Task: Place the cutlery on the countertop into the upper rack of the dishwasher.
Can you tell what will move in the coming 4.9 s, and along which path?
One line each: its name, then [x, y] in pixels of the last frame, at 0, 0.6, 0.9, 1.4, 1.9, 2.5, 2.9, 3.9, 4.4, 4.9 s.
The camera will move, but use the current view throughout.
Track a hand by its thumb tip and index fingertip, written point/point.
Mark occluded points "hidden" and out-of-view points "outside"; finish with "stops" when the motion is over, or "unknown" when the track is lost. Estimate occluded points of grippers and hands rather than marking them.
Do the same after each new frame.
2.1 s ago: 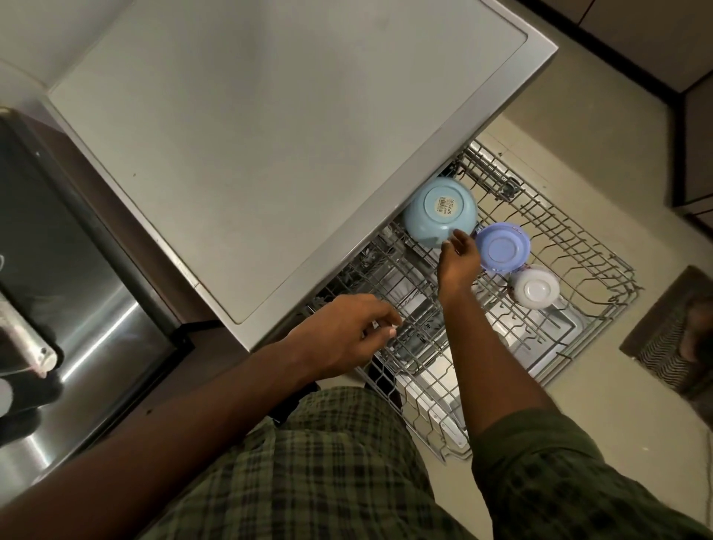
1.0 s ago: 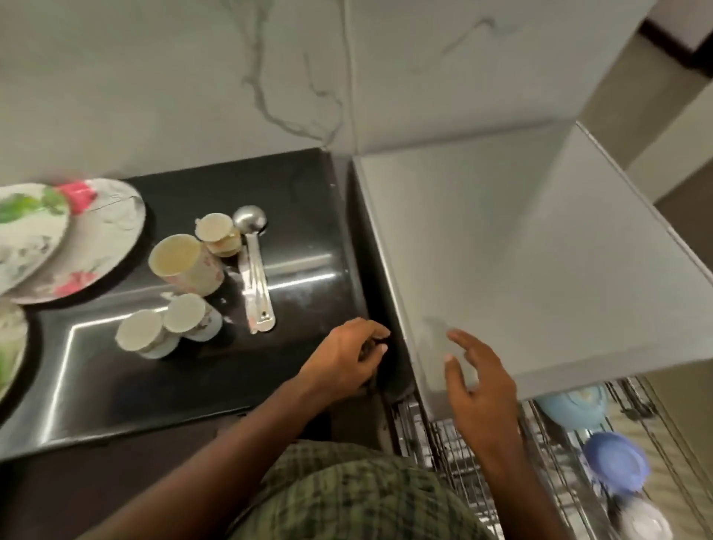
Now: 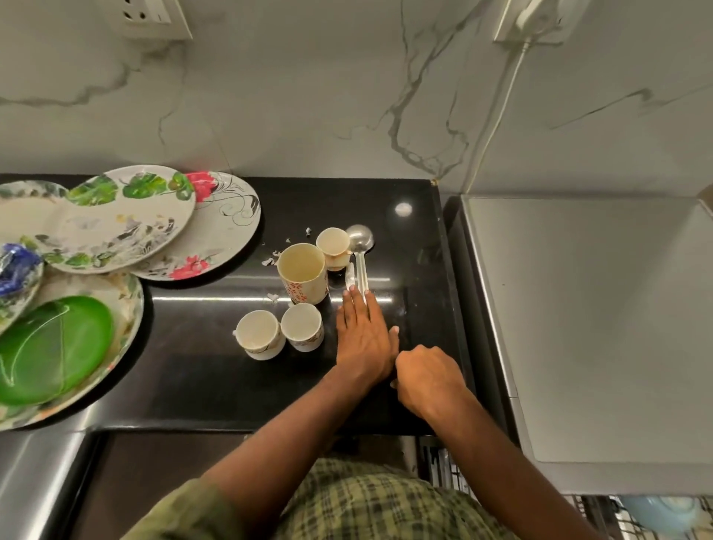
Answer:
steel ladle: [361, 262] [397, 318] [401, 299] [400, 315] [400, 313] [372, 337] [368, 346] [371, 351] [373, 354] [455, 367]
table knife: [350, 278] [387, 309] [385, 314] [383, 351] [345, 326] [345, 326] [368, 326] [382, 342] [456, 361] [485, 351]
left hand: [395, 325]/[365, 288] [382, 342]/[385, 314] [363, 335]/[362, 307] [362, 332]/[368, 308] [355, 324]/[373, 324] [371, 325]/[384, 340] [365, 322]/[372, 343] [368, 328]/[374, 345] [371, 332]/[377, 348] [457, 379]/[457, 387]
right hand: [398, 378]/[407, 367] [401, 341]/[422, 342] [363, 326]/[413, 314] [393, 335]/[415, 329] [405, 330]/[413, 337] [375, 344]/[363, 367] [393, 345]/[410, 341] [407, 357]/[444, 339] [476, 374]/[476, 380] [458, 353]/[435, 368]

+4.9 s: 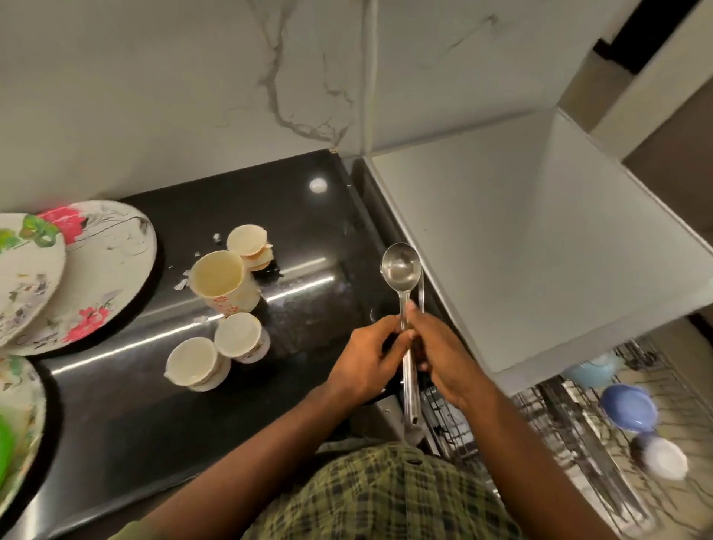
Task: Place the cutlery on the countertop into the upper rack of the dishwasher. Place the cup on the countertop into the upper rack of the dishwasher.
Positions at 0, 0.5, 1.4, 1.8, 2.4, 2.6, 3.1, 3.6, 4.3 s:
steel ladle: [405, 323] [597, 400] [532, 450] [503, 453] [506, 457] [509, 465] [521, 481] stops
left hand: [412, 332]/[413, 340] [540, 392]/[551, 392] [551, 408]/[564, 408] [538, 423]/[549, 422] [535, 426]/[544, 424] [541, 426]/[550, 425] [537, 396]/[545, 399] [485, 354]/[495, 352] [328, 365]/[333, 356]
right hand: [405, 309]/[389, 330] [627, 370]/[602, 382] [547, 461]/[550, 478] [526, 473]/[521, 468] [532, 483]/[534, 481] [535, 482]/[539, 478] [567, 455]/[566, 453] [518, 362]/[520, 358] [349, 353]/[347, 330]

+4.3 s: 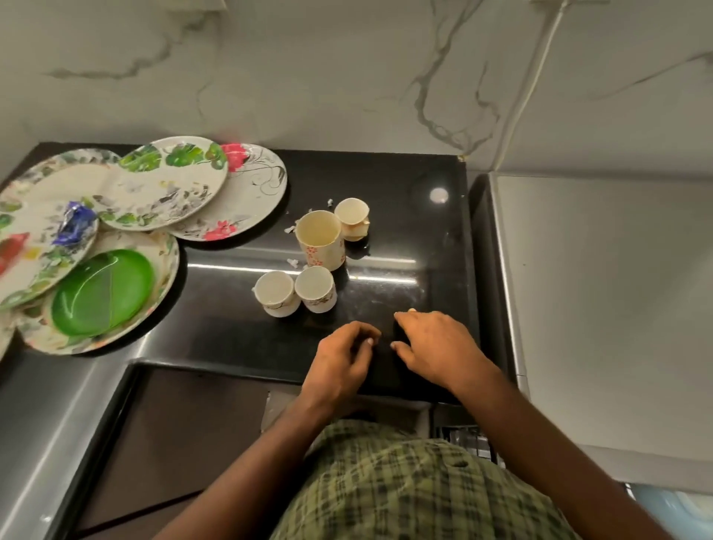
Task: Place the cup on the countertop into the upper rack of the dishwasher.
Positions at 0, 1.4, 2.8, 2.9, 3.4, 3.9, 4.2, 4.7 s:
small white floral cup: [276, 293] [314, 294] [632, 519] outside outside outside outside outside
left hand: [369, 342]/[377, 336] [339, 302]/[328, 304] [581, 481]/[588, 467] [602, 516]/[604, 503] outside outside outside [610, 524]/[599, 511]
right hand: [392, 340]/[399, 321] [390, 344]/[400, 309] [667, 521]/[602, 476] outside/[639, 521] outside outside outside outside

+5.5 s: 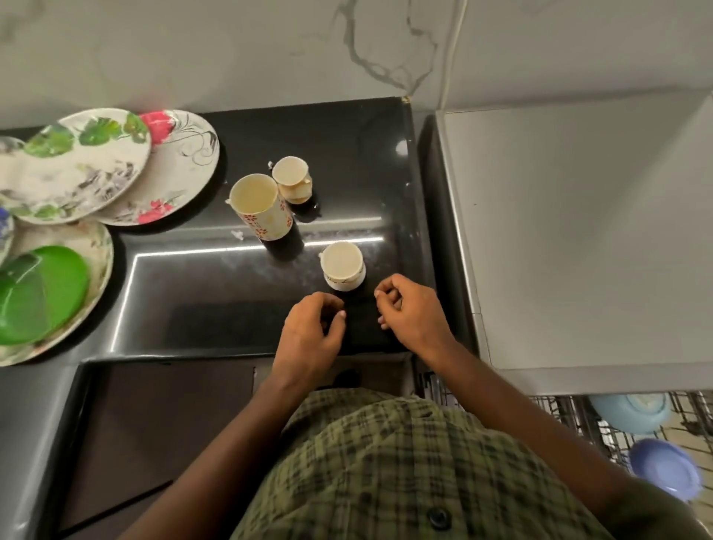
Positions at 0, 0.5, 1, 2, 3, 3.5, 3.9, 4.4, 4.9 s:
small white floral cup: [343, 266] [342, 265] [443, 313] [575, 494] [554, 479] stops
left hand: [343, 312]/[341, 304] [362, 285]/[329, 239] [457, 348]/[452, 288] [554, 439]/[568, 418] [534, 419]/[537, 400] [486, 352]/[492, 341] [381, 303]/[361, 261] [350, 294]/[349, 267] [293, 252]/[276, 238]
right hand: [380, 293]/[378, 296] [381, 290]/[380, 292] [471, 305]/[427, 307] [553, 497]/[584, 486] [542, 474]/[573, 471] [608, 391]/[595, 388] [388, 292]/[382, 275] [362, 295]/[373, 271] [375, 305]/[374, 283]

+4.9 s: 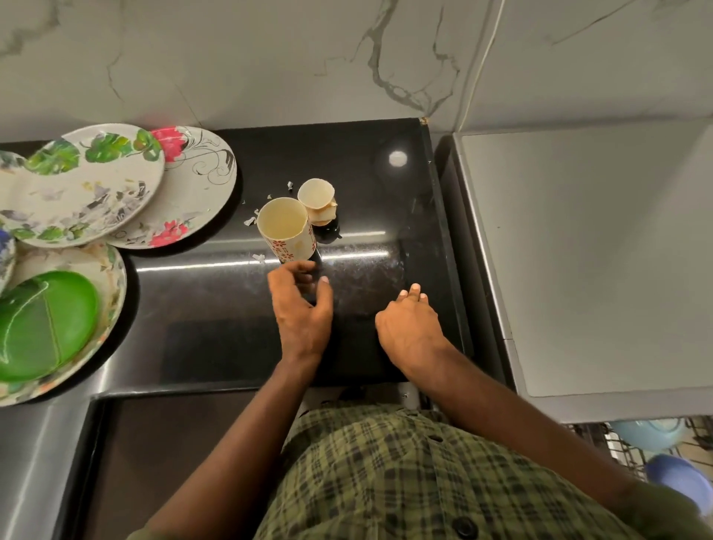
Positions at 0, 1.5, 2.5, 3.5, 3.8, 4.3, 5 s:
large mug with red flowers: [286, 229] [323, 276] [344, 292] [421, 336] [470, 353] [572, 369] [663, 490]
left hand: [325, 280]/[308, 265] [325, 304]/[308, 255] [346, 318]/[345, 268] [403, 360]/[400, 307] [477, 392]/[479, 327] [588, 426]/[571, 341] [585, 438]/[585, 415]
right hand: [405, 332]/[401, 308] [391, 331]/[398, 308] [314, 317]/[331, 304] [436, 310]/[418, 319] [507, 328]/[498, 340] [631, 376]/[561, 353] [699, 476]/[679, 466]

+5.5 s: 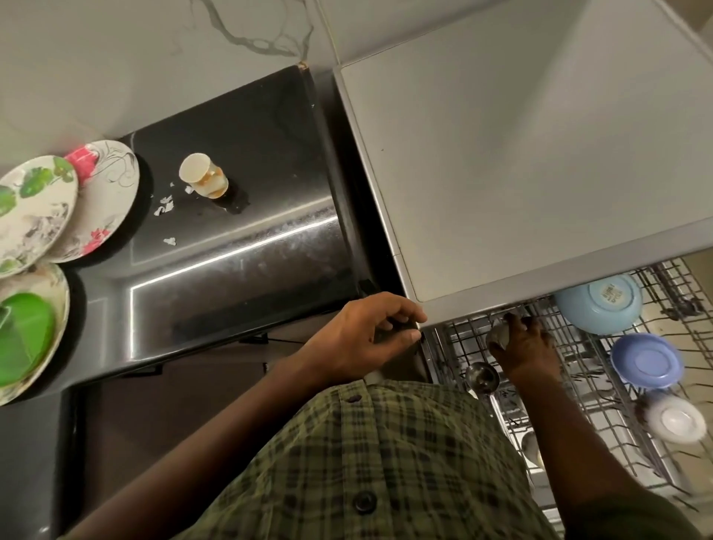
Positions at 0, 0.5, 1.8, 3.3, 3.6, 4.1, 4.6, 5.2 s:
small cream and orange cup: [204, 176] [204, 176] [204, 176] [209, 182] [299, 202] [486, 285] [547, 373] [532, 357]
left hand: [413, 334]/[422, 313] [385, 339]/[393, 320] [370, 280]/[379, 264] [209, 192]/[206, 191] [290, 224]/[286, 216] [432, 311]/[450, 253] [439, 317]/[455, 266] [420, 309]/[426, 257]
right hand: [489, 347]/[508, 317] [494, 348]/[506, 312] [408, 269]/[401, 246] [292, 276]/[279, 226] [329, 209]/[321, 231] [515, 284]/[487, 274] [542, 380]/[561, 373] [534, 374]/[553, 360]

